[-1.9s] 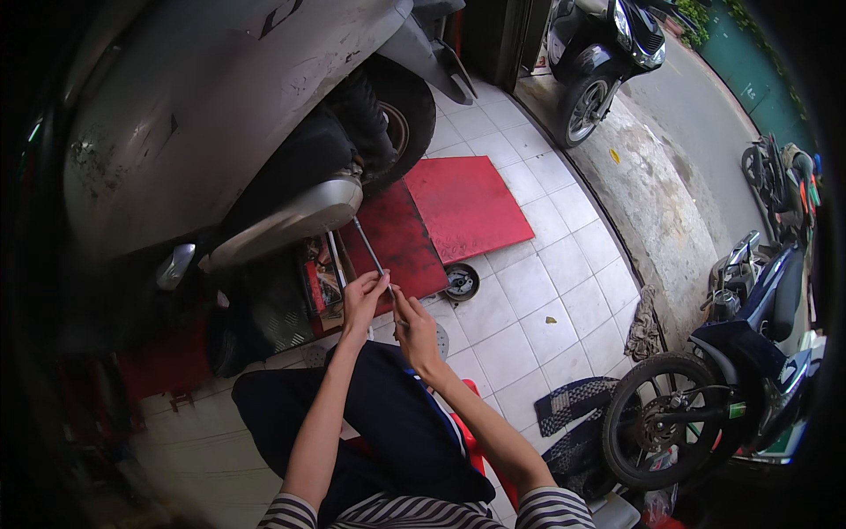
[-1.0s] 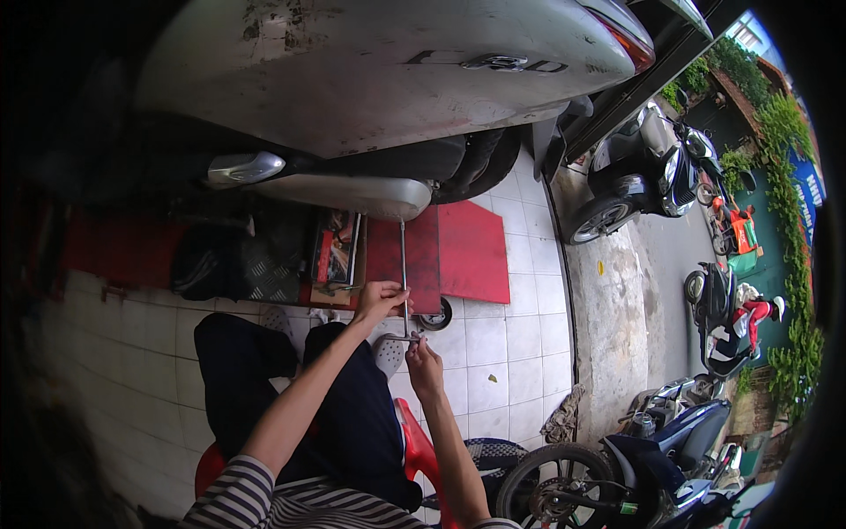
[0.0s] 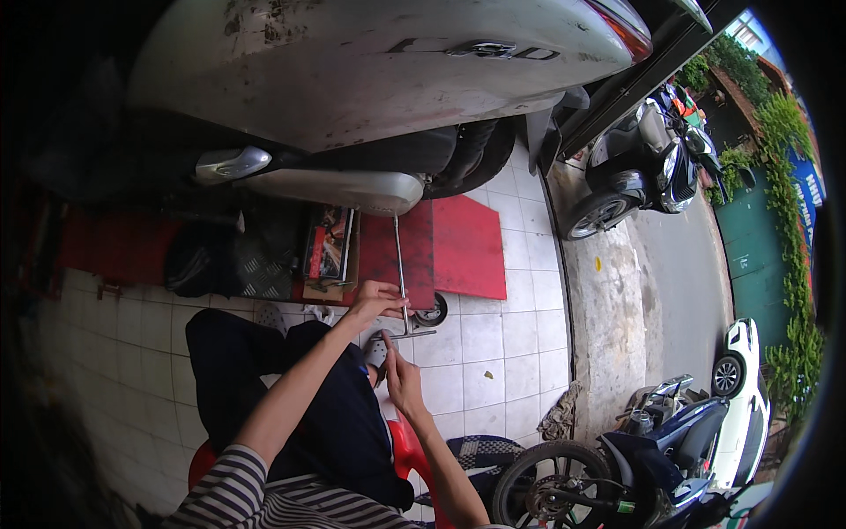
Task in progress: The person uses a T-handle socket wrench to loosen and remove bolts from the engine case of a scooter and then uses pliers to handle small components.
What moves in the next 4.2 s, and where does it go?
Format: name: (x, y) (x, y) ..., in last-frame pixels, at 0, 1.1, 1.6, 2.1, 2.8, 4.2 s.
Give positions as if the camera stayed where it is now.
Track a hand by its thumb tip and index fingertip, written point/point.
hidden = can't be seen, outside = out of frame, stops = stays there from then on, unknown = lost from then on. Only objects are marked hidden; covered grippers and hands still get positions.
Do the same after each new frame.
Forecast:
right hand: (389, 352)/(389, 334) (419, 342)/(403, 336) (399, 338)/(382, 333) (414, 334)/(409, 335) (427, 345)/(402, 348) (375, 355)/(381, 332)

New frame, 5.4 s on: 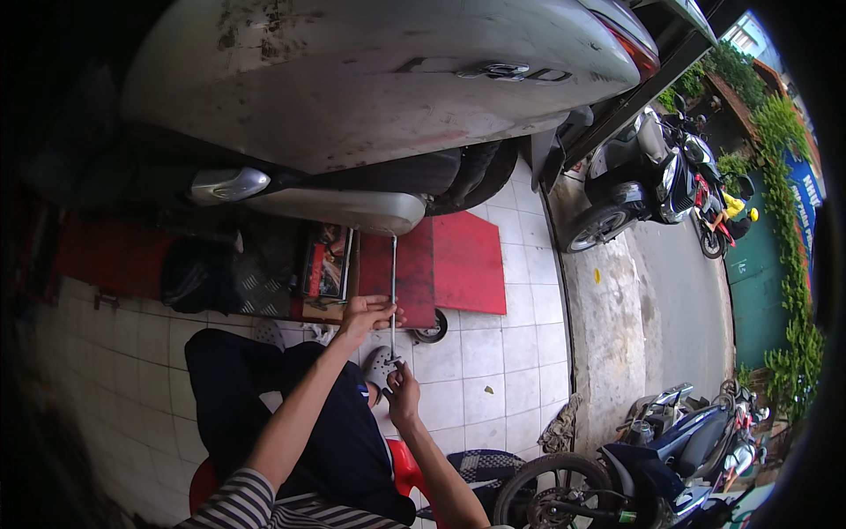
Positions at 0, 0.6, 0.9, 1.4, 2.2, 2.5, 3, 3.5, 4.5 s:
right hand: (405, 364)/(390, 359) (390, 364)/(379, 365) (404, 375)/(408, 355) (421, 373)/(406, 364) (391, 364)/(392, 350) (374, 373)/(373, 359) (417, 379)/(398, 369) (421, 375)/(413, 359) (376, 372)/(374, 353)

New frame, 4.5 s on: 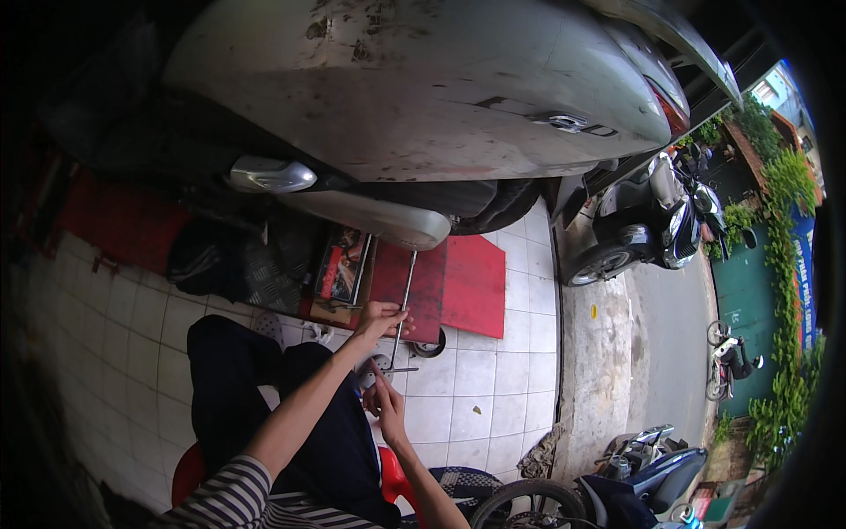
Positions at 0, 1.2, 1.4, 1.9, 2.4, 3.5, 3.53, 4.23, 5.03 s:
metal T-handle socket wrench: (403, 307) (398, 325) (400, 324) (358, 331) (264, 362) (294, 281) (293, 279) (277, 258) (270, 266)
small metal bolt: hidden hidden (423, 256) (385, 309) (351, 319) hidden hidden hidden hidden
left hand: (404, 313)/(407, 313) (398, 324)/(403, 324) (397, 323)/(401, 322) (363, 341)/(366, 343) (268, 360)/(275, 361) (289, 326)/(293, 301) (288, 325)/(291, 299) (268, 312)/(262, 283) (264, 318)/(262, 292)
right hand: (381, 380)/(379, 361) (419, 254)/(416, 247) (411, 252)/(409, 246) (381, 309)/(385, 310) (370, 326)/(364, 315) (304, 307)/(294, 311) (303, 303)/(294, 309) (286, 261)/(279, 280) (282, 294)/(283, 297)

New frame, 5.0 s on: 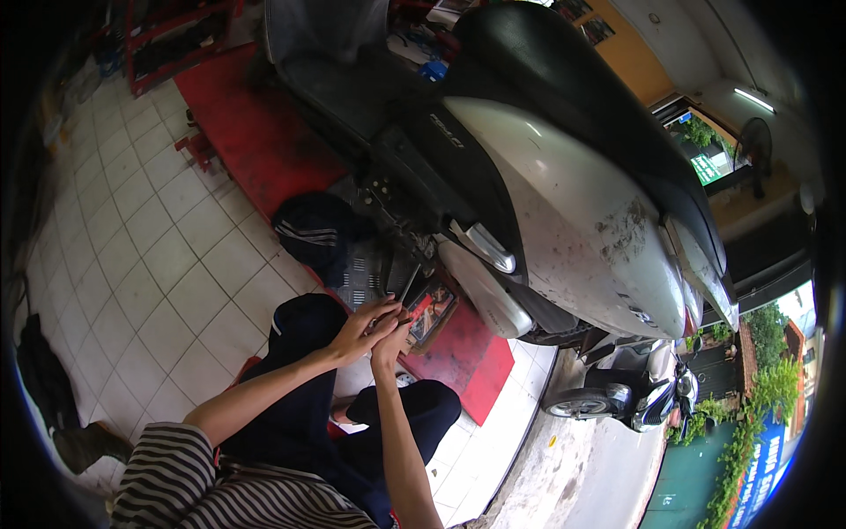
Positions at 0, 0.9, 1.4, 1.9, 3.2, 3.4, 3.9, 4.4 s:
metal T-handle socket wrench: (406, 288) (403, 289) (393, 283) (391, 282) (384, 303) (386, 310) (404, 319) (417, 313)
left hand: (395, 326)/(399, 305) (390, 315)/(399, 311) (351, 280)/(356, 287) (340, 271)/(348, 281) (373, 294)/(363, 309) (377, 294)/(376, 317) (415, 299)/(421, 309) (420, 287)/(430, 278)
right hand: (392, 311)/(387, 312) (380, 310)/(381, 314) (355, 303)/(380, 298) (376, 323)/(373, 332) (418, 322)/(417, 322) (412, 348)/(413, 346) (405, 380)/(403, 377) (420, 380)/(414, 373)

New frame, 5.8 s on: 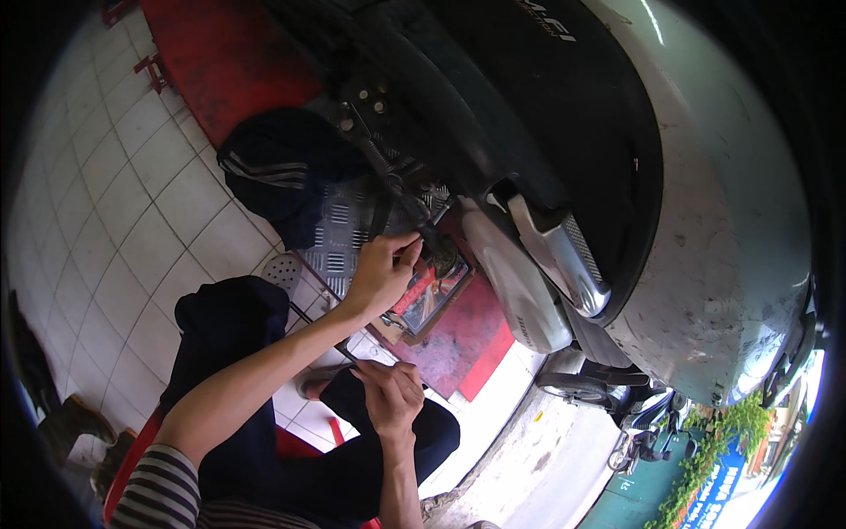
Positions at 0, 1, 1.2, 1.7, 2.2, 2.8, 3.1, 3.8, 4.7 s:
left hand: (418, 241)/(427, 238) (417, 235)/(416, 251) (411, 232)/(424, 239) (399, 238)/(403, 242) (394, 229)/(402, 243) (401, 231)/(411, 245) (402, 234)/(409, 246) (403, 234)/(408, 250) (419, 245)/(421, 258)
right hand: (363, 371)/(363, 365) (344, 360)/(350, 355) (338, 357)/(337, 349) (415, 327)/(411, 310) (434, 219)/(437, 193) (452, 220)/(447, 207) (453, 224)/(446, 213) (435, 281)/(436, 264) (415, 347)/(381, 322)

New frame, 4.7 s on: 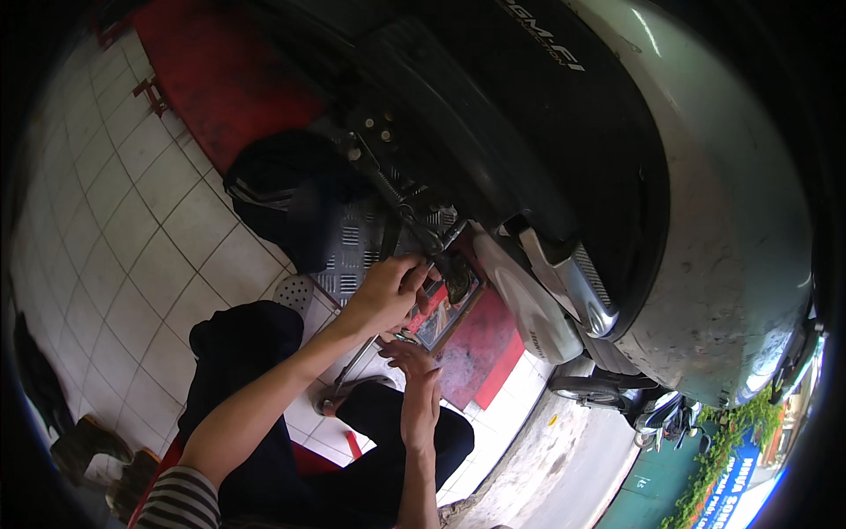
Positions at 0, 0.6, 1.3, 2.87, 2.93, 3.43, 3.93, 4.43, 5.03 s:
metal T-handle socket wrench: (403, 295) (408, 301) (407, 303) (404, 301) (407, 300) (397, 303) (383, 295) (394, 288) (399, 288)
left hand: (431, 268)/(433, 280) (432, 270)/(435, 285) (434, 268)/(431, 288) (424, 282)/(430, 277) (425, 280)/(428, 278) (425, 279)/(432, 283) (382, 243)/(403, 259) (316, 358)/(325, 330) (339, 356)/(353, 347)
right hand: (432, 368)/(397, 344) (341, 398)/(337, 377) (348, 399)/(341, 378) (347, 399)/(353, 388) (334, 392)/(336, 378) (397, 388)/(398, 370) (360, 383)/(354, 366) (360, 376)/(363, 363) (377, 370)/(363, 350)

